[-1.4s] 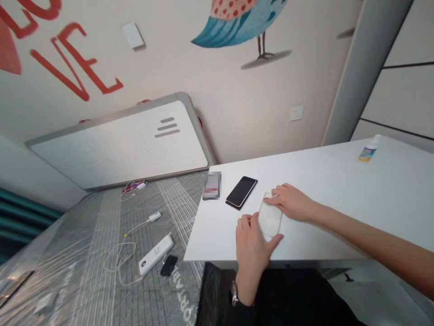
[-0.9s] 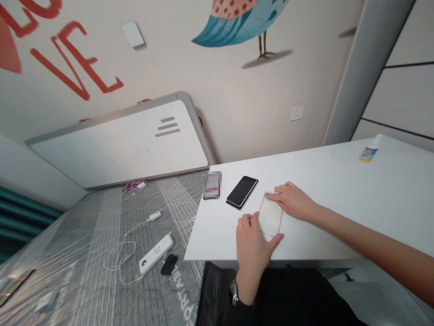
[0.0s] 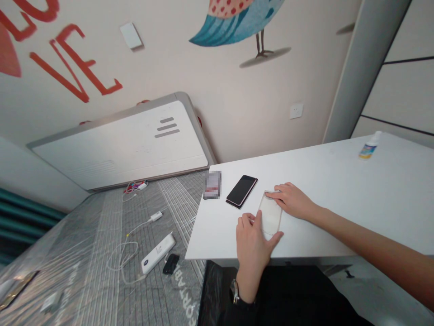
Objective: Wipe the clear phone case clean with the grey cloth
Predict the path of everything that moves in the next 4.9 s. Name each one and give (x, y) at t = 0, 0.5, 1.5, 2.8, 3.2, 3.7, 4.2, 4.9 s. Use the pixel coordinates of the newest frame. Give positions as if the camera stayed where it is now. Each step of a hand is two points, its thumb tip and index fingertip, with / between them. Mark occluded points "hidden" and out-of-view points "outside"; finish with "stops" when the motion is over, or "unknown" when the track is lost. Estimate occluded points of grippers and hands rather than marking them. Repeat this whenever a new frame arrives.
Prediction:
grey cloth: (272, 195) (267, 225) (269, 199) (270, 201) (286, 176) (306, 174) (299, 163) (270, 202)
right hand: (275, 197)/(266, 196) (273, 220)/(264, 224) (272, 210)/(264, 216) (276, 210)/(267, 215) (289, 180)/(282, 183) (311, 173)/(302, 170) (300, 165)/(295, 162) (272, 203)/(264, 202)

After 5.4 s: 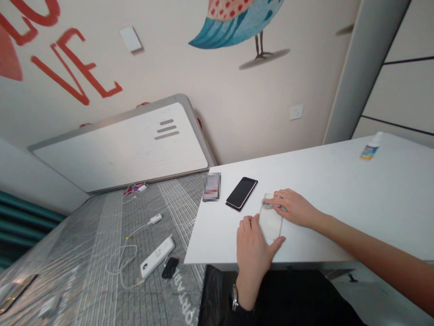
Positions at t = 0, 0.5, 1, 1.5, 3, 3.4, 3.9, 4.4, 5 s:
grey cloth: (270, 204) (270, 204) (270, 208) (268, 214) (273, 195) (268, 211) (272, 198) (271, 201) (266, 211)
right hand: (274, 206)/(264, 204) (274, 206)/(264, 205) (274, 207)/(265, 208) (272, 215)/(263, 216) (278, 206)/(267, 207) (276, 209)/(265, 211) (277, 206)/(268, 209) (278, 212)/(266, 216) (274, 215)/(261, 218)

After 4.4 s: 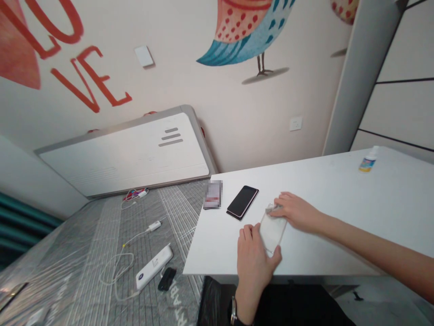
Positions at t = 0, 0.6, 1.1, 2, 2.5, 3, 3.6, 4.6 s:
grey cloth: (272, 210) (267, 221) (273, 207) (269, 223) (272, 215) stops
left hand: (272, 248)/(262, 227) (274, 247)/(257, 223) (274, 247)/(257, 223) (275, 248)/(255, 222) (278, 251)/(255, 223) (278, 253)/(260, 225) (278, 252)/(266, 236) (281, 253)/(266, 254)
right hand: (279, 221)/(267, 225) (275, 224)/(262, 228) (280, 212)/(269, 212) (275, 232)/(263, 228) (274, 234)/(265, 220) (273, 231)/(266, 217) stops

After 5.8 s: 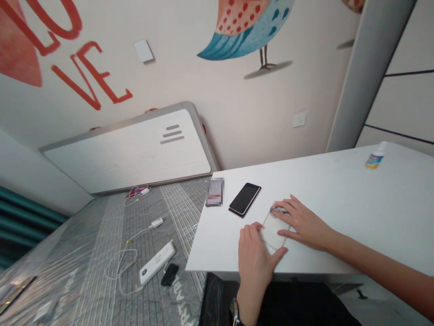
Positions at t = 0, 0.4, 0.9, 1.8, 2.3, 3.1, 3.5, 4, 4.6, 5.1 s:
grey cloth: (279, 210) (276, 218) (271, 222) (278, 222) (275, 228) (277, 220) (286, 215) (286, 215) (286, 215) (280, 214)
left hand: (280, 250)/(262, 229) (281, 250)/(263, 229) (279, 245)/(262, 227) (279, 247)/(261, 222) (280, 246)/(261, 223) (278, 244)/(257, 217) (210, 157)/(206, 157) (192, 164)/(187, 164) (249, 213)/(246, 200) (282, 250)/(261, 226)
right hand: (277, 233)/(271, 214) (278, 248)/(266, 225) (276, 253)/(264, 228) (285, 249)/(270, 225) (280, 250)/(266, 225) (275, 233)/(266, 221) (191, 305)/(197, 262) outside (261, 246)/(262, 251) (282, 217)/(277, 219)

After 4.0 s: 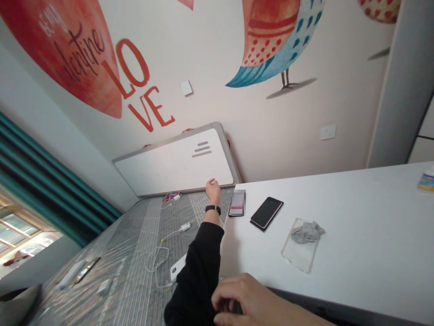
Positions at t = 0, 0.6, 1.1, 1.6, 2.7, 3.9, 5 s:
grey cloth: (307, 233) (307, 233) (303, 231) (296, 253) (303, 257) (300, 225) (241, 305)
left hand: (219, 176)/(215, 176) (270, 226)/(267, 213) (306, 270)/(283, 241) (308, 270)/(282, 239) (305, 266)/(285, 236) (303, 269)/(288, 246) unknown
right hand: outside/(212, 325) (281, 258)/(283, 265) (306, 235)/(301, 237) (304, 244)/(296, 245) (311, 242)/(304, 245) (305, 237)/(301, 242) (301, 255)/(283, 242)

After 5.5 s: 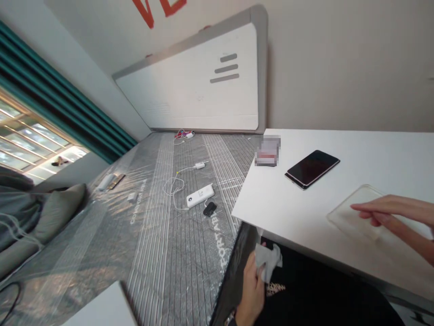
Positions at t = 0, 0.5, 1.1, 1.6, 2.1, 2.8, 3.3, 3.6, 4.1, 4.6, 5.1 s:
grey cloth: (268, 260) hidden (423, 204) (375, 209) (375, 209) (367, 191) (348, 212) (350, 216) (374, 203) (370, 191) (368, 192)
left hand: (265, 267)/(267, 252) (366, 308)/(379, 287) (352, 244)/(326, 197) (345, 238)/(321, 197) (345, 238)/(323, 197) (346, 238)/(325, 196) (348, 238)/(325, 196) (347, 232)/(330, 194) (345, 234)/(325, 195) (347, 233)/(326, 196) (350, 235)/(328, 194)

